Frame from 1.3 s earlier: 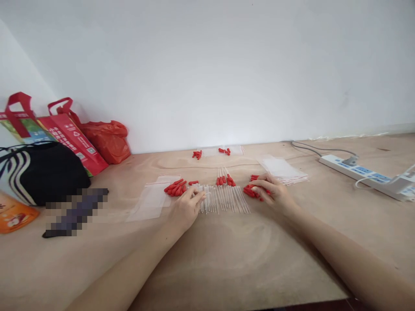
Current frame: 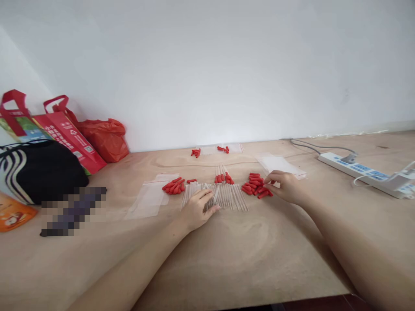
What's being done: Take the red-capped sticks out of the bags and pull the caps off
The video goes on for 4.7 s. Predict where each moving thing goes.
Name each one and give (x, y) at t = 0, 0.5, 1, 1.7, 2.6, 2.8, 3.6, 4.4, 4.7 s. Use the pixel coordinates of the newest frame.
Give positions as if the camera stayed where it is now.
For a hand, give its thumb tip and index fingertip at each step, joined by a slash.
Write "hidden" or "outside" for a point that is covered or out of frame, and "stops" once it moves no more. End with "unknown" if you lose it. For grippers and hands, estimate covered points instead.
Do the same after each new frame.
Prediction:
red cap: (231, 181) (231, 181) (229, 178) (226, 203) (224, 212) (226, 212) (259, 171) (264, 176) hidden
thin clear stick: (226, 172) (226, 172) (225, 171) (214, 204) (216, 212) (217, 211) (208, 187) hidden hidden
left hand: (218, 207)/(216, 195) (218, 210)/(223, 201) (212, 210)/(216, 200) (212, 205)/(216, 200) (214, 209)/(215, 213) (213, 208)/(215, 212) (208, 194)/(214, 184) (218, 211)/(219, 191) (209, 217)/(213, 194)
right hand: (266, 184)/(265, 187) (238, 178)/(239, 181) (227, 173)/(232, 177) (231, 205)/(231, 205) (229, 215)/(230, 217) (231, 215)/(231, 217) (263, 175)/(264, 174) (265, 174)/(268, 182) (270, 170)/(270, 178)

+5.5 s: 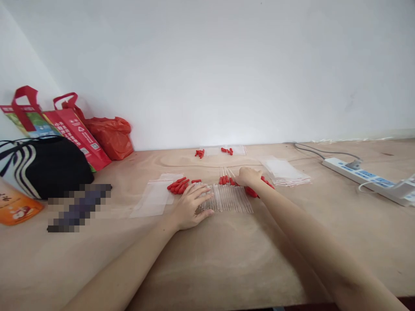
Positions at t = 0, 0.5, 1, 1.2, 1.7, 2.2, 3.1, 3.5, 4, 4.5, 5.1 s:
red cap: (234, 181) (237, 202) (232, 209) (232, 211) (250, 196) (268, 174) (271, 186) hidden hidden hidden hidden
thin clear stick: (231, 172) (225, 203) (224, 209) (224, 211) (211, 197) (211, 187) hidden hidden hidden hidden hidden
red cap: hidden (232, 181) (232, 181) (232, 181) (232, 181) (232, 181) (232, 181) (232, 181) (232, 181) (234, 177) (227, 207)
thin clear stick: hidden (228, 172) (228, 172) (228, 172) (228, 172) (228, 172) (228, 172) (228, 172) (228, 172) (227, 170) (219, 208)
left hand: (211, 211)/(214, 197) (219, 206)/(221, 196) (219, 208)/(222, 209) (220, 209)/(221, 210) (207, 199)/(209, 198) (208, 191)/(212, 187) (218, 204)/(219, 193) (216, 203)/(217, 194) (198, 196)/(207, 184) (208, 199)/(206, 179) (215, 207)/(216, 208)
right hand: (236, 178)/(240, 180) (237, 201)/(239, 203) (232, 209)/(232, 207) (237, 210)/(235, 210) (251, 197)/(247, 196) (269, 177)/(270, 176) (260, 191)/(272, 194) (264, 183)/(268, 188) (232, 177)/(236, 181) (234, 176)/(238, 180) (230, 207)/(228, 206)

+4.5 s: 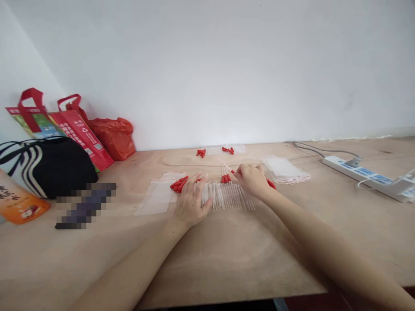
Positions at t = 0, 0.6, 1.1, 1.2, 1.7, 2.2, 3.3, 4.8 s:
red cap: (235, 175) (229, 204) (228, 207) (228, 207) (240, 202) (256, 165) hidden hidden
thin clear stick: (229, 168) (221, 205) (221, 207) (221, 207) (209, 197) (216, 184) hidden hidden
red-capped stick: hidden (229, 175) (229, 175) (229, 175) (229, 175) (229, 175) (229, 175) (230, 204)
left hand: (211, 197)/(209, 177) (217, 204)/(219, 206) (216, 204)/(218, 208) (216, 205)/(217, 208) (208, 199)/(208, 202) (211, 192)/(216, 187) (231, 212)/(228, 190) (225, 204)/(227, 205)
right hand: (235, 175)/(239, 179) (232, 204)/(230, 203) (235, 207)/(233, 209) (235, 208)/(232, 209) (239, 203)/(239, 205) (259, 168)/(260, 168) (251, 169)/(251, 173) (238, 205)/(235, 202)

